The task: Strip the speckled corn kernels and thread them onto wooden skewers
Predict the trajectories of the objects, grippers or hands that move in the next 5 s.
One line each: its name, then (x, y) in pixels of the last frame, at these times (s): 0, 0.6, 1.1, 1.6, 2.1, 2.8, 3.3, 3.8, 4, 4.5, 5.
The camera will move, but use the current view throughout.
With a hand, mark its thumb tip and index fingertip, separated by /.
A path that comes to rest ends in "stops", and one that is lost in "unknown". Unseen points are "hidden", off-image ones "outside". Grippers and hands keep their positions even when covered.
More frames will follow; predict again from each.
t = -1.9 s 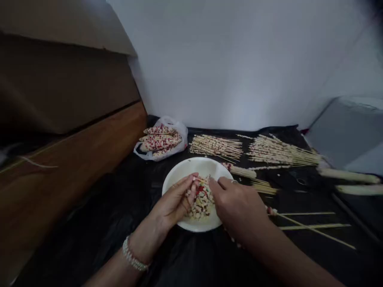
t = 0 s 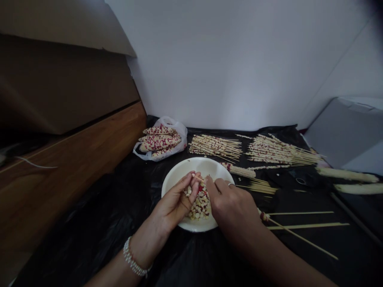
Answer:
wooden skewer threaded with corn kernels: (266, 217) (272, 218) (271, 219) (271, 220) (267, 222) (269, 219) (275, 217) (284, 215) (285, 219) (279, 222) (272, 210)
handful of speckled corn kernels: (189, 190) (189, 191) (189, 191) (190, 190) (192, 192) (192, 192) (189, 192) (199, 200) (201, 202) (188, 192) (192, 192)
left hand: (192, 178)/(193, 172) (192, 180)/(191, 173) (192, 182)/(191, 175) (194, 180)/(194, 174) (196, 181)/(197, 176) (194, 180)/(195, 176) (195, 182)/(195, 176) (208, 211)/(207, 201) (211, 197)/(209, 199) (195, 178)/(193, 181) (204, 186)/(202, 188)
right hand: (215, 190)/(208, 179) (219, 192)/(210, 182) (218, 195)/(209, 186) (217, 192)/(209, 182) (215, 192)/(209, 184) (217, 193)/(209, 190) (222, 193)/(214, 191) (224, 190)/(220, 189) (224, 192)/(220, 191) (220, 192)/(216, 194) (218, 189)/(215, 190)

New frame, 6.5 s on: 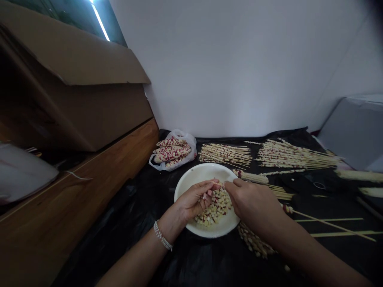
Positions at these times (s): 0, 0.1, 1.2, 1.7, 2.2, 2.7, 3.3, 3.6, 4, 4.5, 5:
wooden skewer threaded with corn kernels: (288, 209) (289, 211) (274, 187) (273, 197) (277, 204) (278, 206) (278, 209) stops
handful of speckled corn kernels: hidden (207, 196) (204, 190) (203, 189) (204, 190) (205, 192) (206, 191) (208, 191) (206, 192) (208, 192) (208, 190)
right hand: (236, 194)/(230, 194) (236, 195)/(230, 195) (231, 186)/(223, 178) (232, 187)/(219, 176) (234, 190)/(220, 178) (234, 190)/(220, 178) (233, 190)/(223, 178) (234, 192)/(223, 176) (234, 191)/(222, 175) (234, 191)/(222, 176) (233, 191)/(226, 187)

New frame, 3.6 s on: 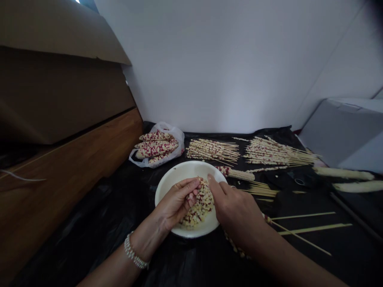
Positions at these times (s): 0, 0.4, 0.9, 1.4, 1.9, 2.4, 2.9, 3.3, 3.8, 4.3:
wooden skewer threaded with corn kernels: (267, 219) (268, 218) (268, 218) (269, 217) (269, 217) (269, 216) (271, 213) (271, 212) (272, 213) (273, 215)
left hand: (201, 183)/(200, 183) (194, 182)/(199, 182) (197, 190)/(199, 181) (194, 183)/(198, 180) (195, 184)/(197, 181) (196, 184)/(199, 178) stops
right hand: (220, 196)/(209, 178) (221, 195)/(208, 176) (221, 194)/(209, 177) (220, 195)/(212, 190) (219, 194)/(214, 193) stops

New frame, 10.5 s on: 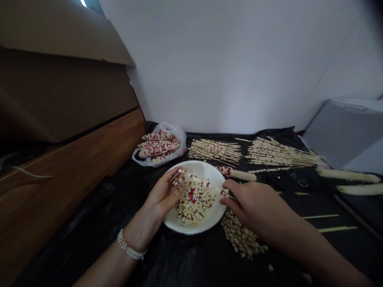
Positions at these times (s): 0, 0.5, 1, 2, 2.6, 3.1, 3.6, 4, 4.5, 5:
wooden skewer threaded with corn kernels: (223, 192) (220, 195) (236, 180) (275, 216) (275, 217) (276, 219) (276, 222) (276, 223) (276, 223) (277, 227)
handful of speckled corn kernels: (178, 182) (182, 185) (183, 187) (194, 195) (192, 195) (192, 194) (192, 193) (192, 194) stops
left hand: (179, 171)/(180, 167) (183, 174)/(184, 170) (188, 177)/(189, 170) (197, 185)/(201, 181) (198, 185)/(200, 178) (197, 182)/(199, 178) stops
right hand: (224, 197)/(226, 193) (227, 202)/(229, 212) (242, 187)/(238, 182) (224, 197)/(213, 190) (222, 198)/(211, 190) (221, 198)/(210, 189) (222, 200)/(210, 190) stops

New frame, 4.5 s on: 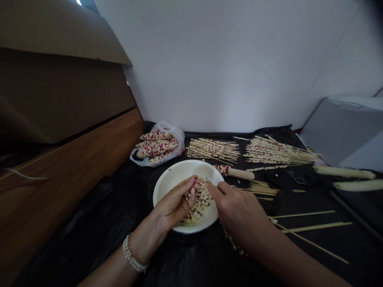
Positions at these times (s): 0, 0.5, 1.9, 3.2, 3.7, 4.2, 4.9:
left hand: (193, 181)/(195, 177) (194, 182)/(195, 177) (198, 190)/(202, 180) (194, 183)/(197, 177) (195, 184)/(196, 178) (197, 184)/(197, 179) (198, 194)/(200, 180)
right hand: (220, 199)/(207, 188) (219, 201)/(208, 190) (222, 193)/(209, 171) (220, 197)/(212, 196) (220, 200)/(210, 198) (219, 198)/(211, 198) (217, 191)/(208, 179)

